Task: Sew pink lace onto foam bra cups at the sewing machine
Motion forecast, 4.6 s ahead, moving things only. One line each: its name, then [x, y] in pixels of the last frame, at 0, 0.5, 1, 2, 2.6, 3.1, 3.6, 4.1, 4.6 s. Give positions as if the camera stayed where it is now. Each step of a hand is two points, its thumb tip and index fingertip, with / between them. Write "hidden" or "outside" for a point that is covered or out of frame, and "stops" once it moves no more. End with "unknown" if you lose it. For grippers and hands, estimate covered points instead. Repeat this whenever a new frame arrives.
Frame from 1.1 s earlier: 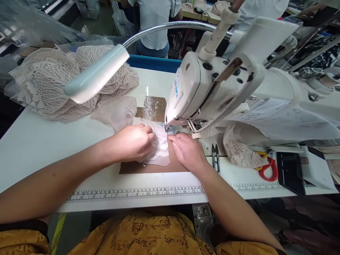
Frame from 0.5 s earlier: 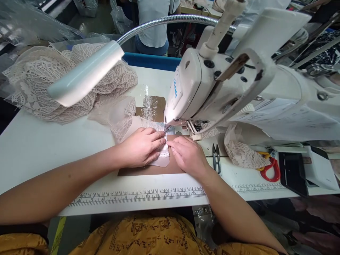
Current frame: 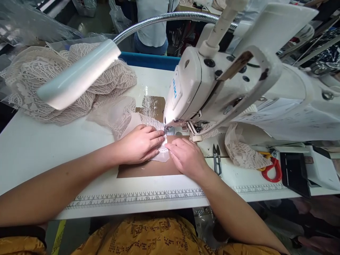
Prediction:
foam bra cup with pink lace: [149, 137] [145, 131] [143, 127] [139, 121] [132, 116] [127, 120] [140, 177] [136, 181] [137, 178]
black thread snips: [217, 159] [217, 159] [217, 159] [217, 159] [217, 159] [213, 155] [214, 158] [191, 156] [156, 153]
left hand: [159, 150]/[165, 139] [158, 143]/[164, 136] [158, 144]/[165, 140] [154, 138]/[163, 131] [148, 131]/[152, 131] [140, 134]/[142, 136] [145, 159]/[153, 136] [149, 160]/[151, 155] [147, 149]/[146, 152]
right hand: [172, 149]/[165, 145] [172, 150]/[165, 146] [172, 152]/[165, 149] [168, 147]/[162, 142] [179, 150]/[172, 145] [216, 159]/[212, 149] [216, 162]/[211, 152] [185, 159]/[173, 151] [156, 153]/[150, 145]

